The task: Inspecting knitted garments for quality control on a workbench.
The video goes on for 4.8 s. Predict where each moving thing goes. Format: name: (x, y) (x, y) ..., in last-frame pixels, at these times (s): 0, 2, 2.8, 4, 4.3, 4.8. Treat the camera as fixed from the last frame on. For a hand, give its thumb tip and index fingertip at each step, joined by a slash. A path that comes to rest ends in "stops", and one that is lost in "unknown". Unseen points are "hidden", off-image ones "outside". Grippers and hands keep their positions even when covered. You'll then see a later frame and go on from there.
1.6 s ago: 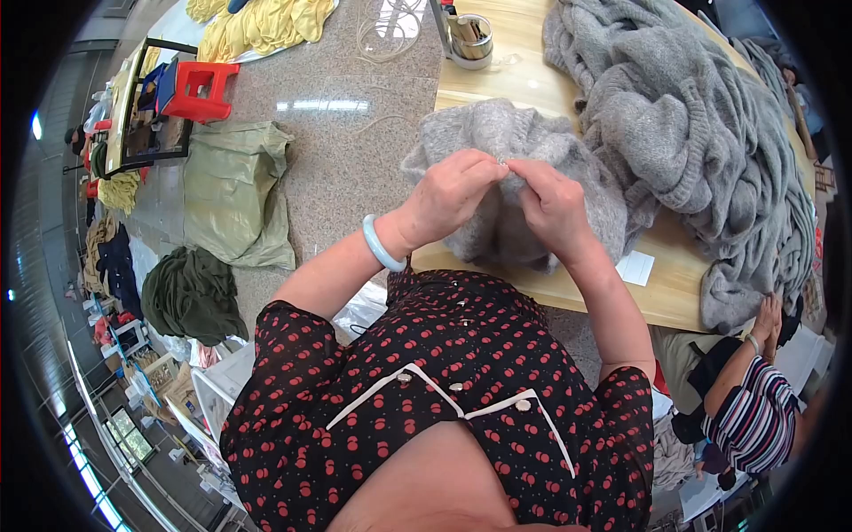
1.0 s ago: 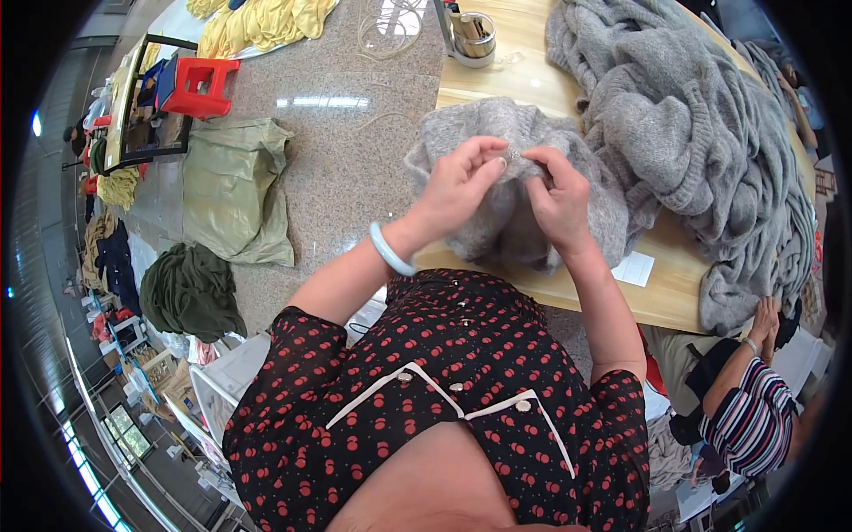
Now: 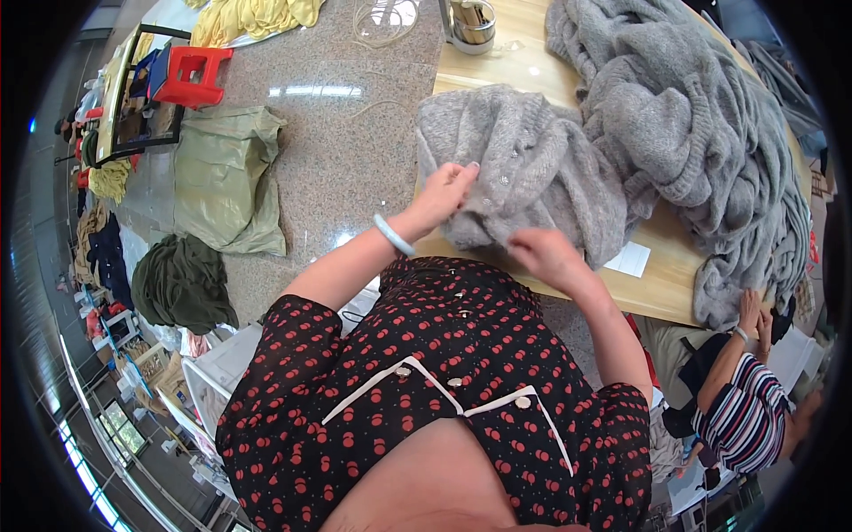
grey knitted cardigan: (522, 170) outside hidden hidden hidden hidden
grey knitted cardigan: (655, 137) (655, 137) (655, 137) (597, 177) (549, 211) (581, 193)
right hand: (520, 250)/(515, 243) (616, 205)/(614, 200) (692, 105)/(689, 90) (592, 252)/(589, 255) (512, 145)/(510, 142) (485, 164)/(477, 157)

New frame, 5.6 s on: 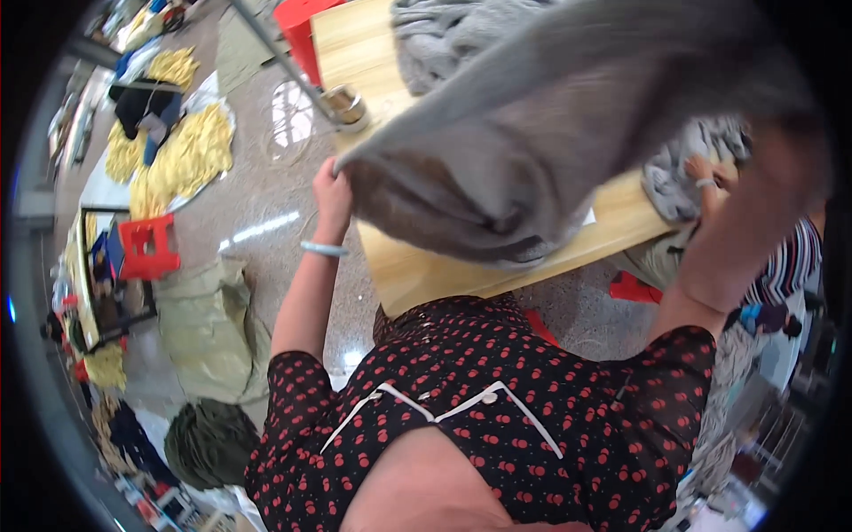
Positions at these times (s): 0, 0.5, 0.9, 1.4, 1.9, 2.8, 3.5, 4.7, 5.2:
grey knitted cardigan: (519, 153) (528, 162) (481, 220) (483, 216) (484, 208) (482, 205) (443, 218) (452, 216) (471, 204)
left hand: (348, 162)/(353, 159) (377, 102)/(402, 98) (451, 196)/(456, 192) (416, 213)/(416, 217) (414, 214)/(410, 214) (397, 221)/(394, 219) (266, 230)/(287, 211) (297, 205)/(305, 199) (392, 154)/(400, 156)

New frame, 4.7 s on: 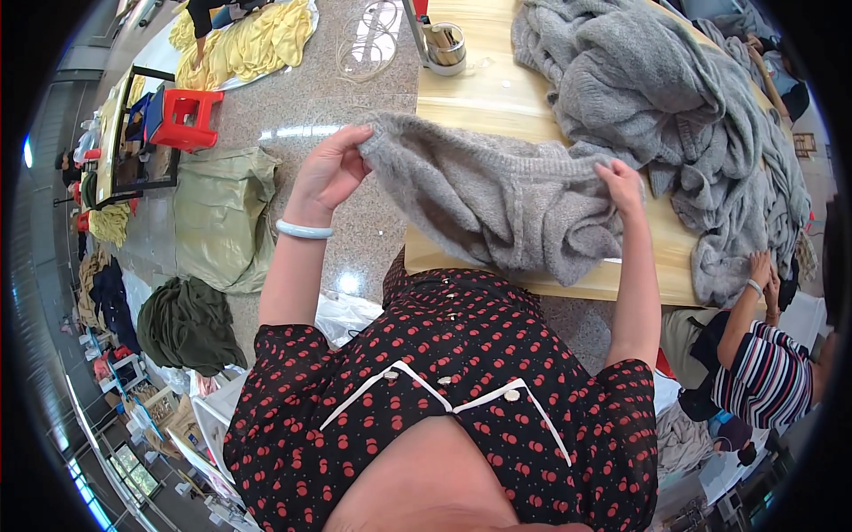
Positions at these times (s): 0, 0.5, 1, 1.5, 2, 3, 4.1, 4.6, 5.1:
grey knitted cardigan: (513, 199) (543, 204) (533, 199) (542, 193) (541, 192) (532, 195) (532, 196) (533, 195) (534, 187)
left hand: (364, 128)/(374, 124) (495, 119)/(500, 124) (504, 158)/(512, 153) (485, 179)/(491, 165) (474, 170)/(491, 158) (493, 157)/(502, 151) (474, 157)/(471, 152) (464, 165)/(460, 165) (500, 182)/(507, 182)
right hand: (597, 165)/(601, 174) (605, 245)/(587, 224) (523, 172)/(521, 156) (508, 174)/(502, 158) (514, 167)/(499, 148) (519, 164)/(511, 148) (518, 175)/(519, 175) (519, 148)/(507, 147) (540, 133)/(528, 110)

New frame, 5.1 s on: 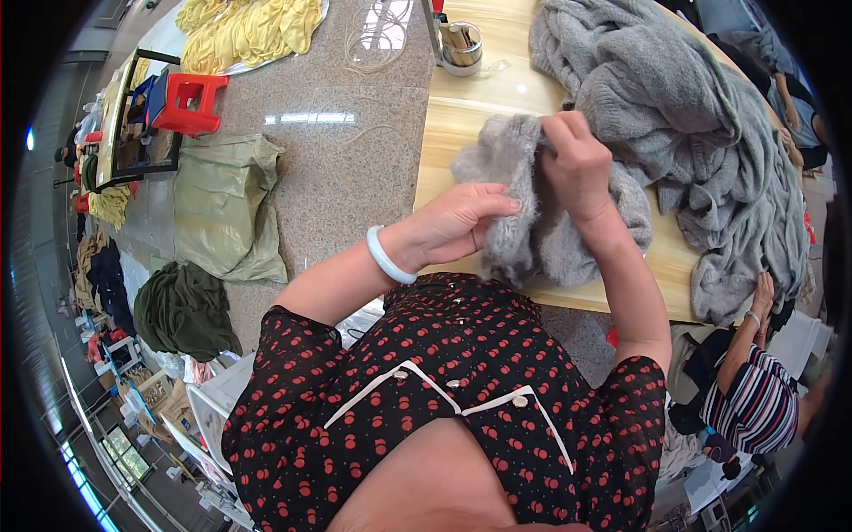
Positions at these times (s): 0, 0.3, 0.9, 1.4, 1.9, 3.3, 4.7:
left hand: (512, 200)/(519, 200) (484, 193)/(486, 191) (483, 203)/(481, 204) (502, 178)/(509, 179) (494, 182)/(491, 177) (507, 167)/(510, 164) (483, 169)/(491, 160)
right hand: (556, 149)/(546, 125) (595, 162)/(587, 136) (596, 191)/(589, 168) (522, 195)/(517, 177) (509, 180)/(508, 170) (539, 185)/(528, 161) (516, 173)/(502, 156)

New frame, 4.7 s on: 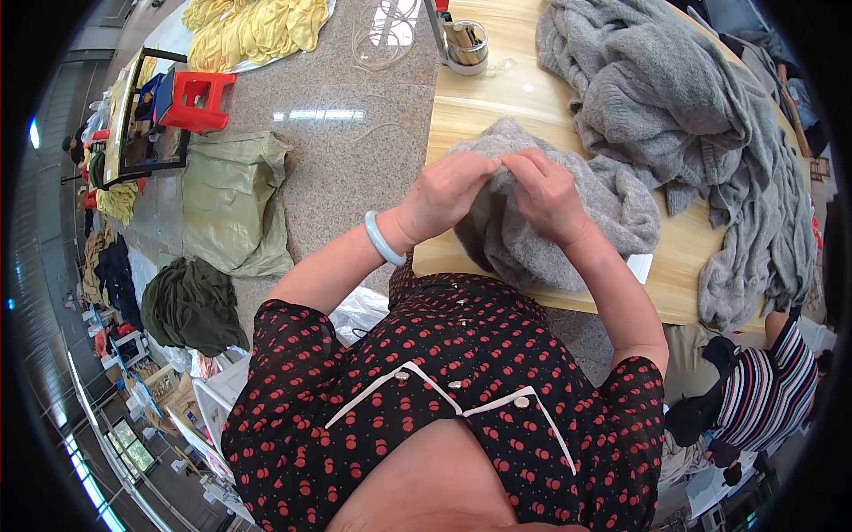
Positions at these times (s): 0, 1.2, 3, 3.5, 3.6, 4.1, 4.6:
left hand: (487, 172)/(496, 163) (477, 167)/(480, 163) (480, 153)/(477, 149) (477, 156)/(476, 151) (478, 155)/(476, 150) (486, 162)/(485, 153) (493, 164)/(493, 154)
right hand: (521, 176)/(507, 159) (498, 180)/(495, 165) (502, 164)/(500, 151) (504, 164)/(499, 147) (505, 164)/(499, 147) (513, 164)/(512, 147) (528, 162)/(519, 140)

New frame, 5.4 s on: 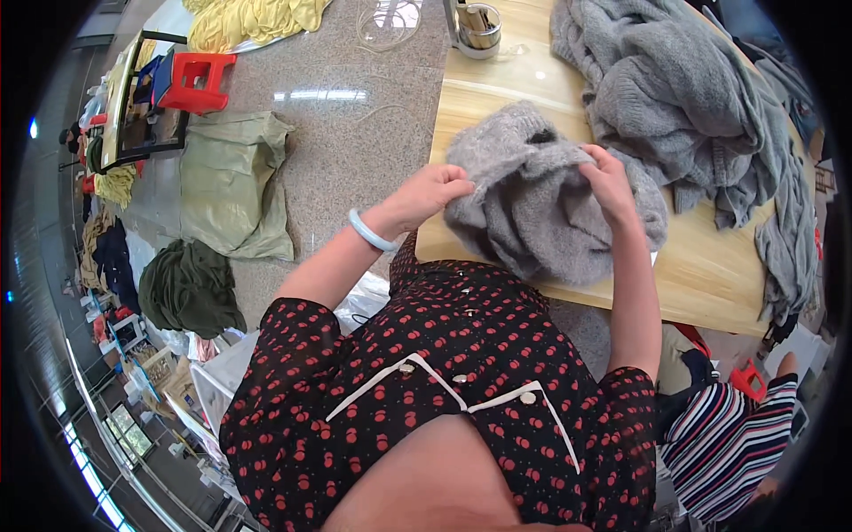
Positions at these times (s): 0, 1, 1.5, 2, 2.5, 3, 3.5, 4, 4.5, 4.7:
grey knitted cardigan: (549, 199) (562, 196) (556, 195) (552, 199) (554, 194) (560, 195) stops
left hand: (473, 192)/(471, 197) (499, 168)/(499, 167) (482, 170)/(484, 170) (472, 192)/(474, 195) (495, 159)/(502, 154) (503, 141)/(511, 138) (496, 160)/(497, 149) (486, 160)/(496, 148) (486, 160)/(497, 150) (488, 151)/(491, 146)
right hand: (582, 164)/(572, 147) (513, 165)/(513, 160) (545, 186)/(543, 165) (600, 179)/(599, 164) (625, 181)/(617, 151) (549, 173)/(531, 143) (527, 165)/(513, 138) (528, 166)/(508, 139) (526, 167)/(508, 145) (518, 161)/(509, 142)

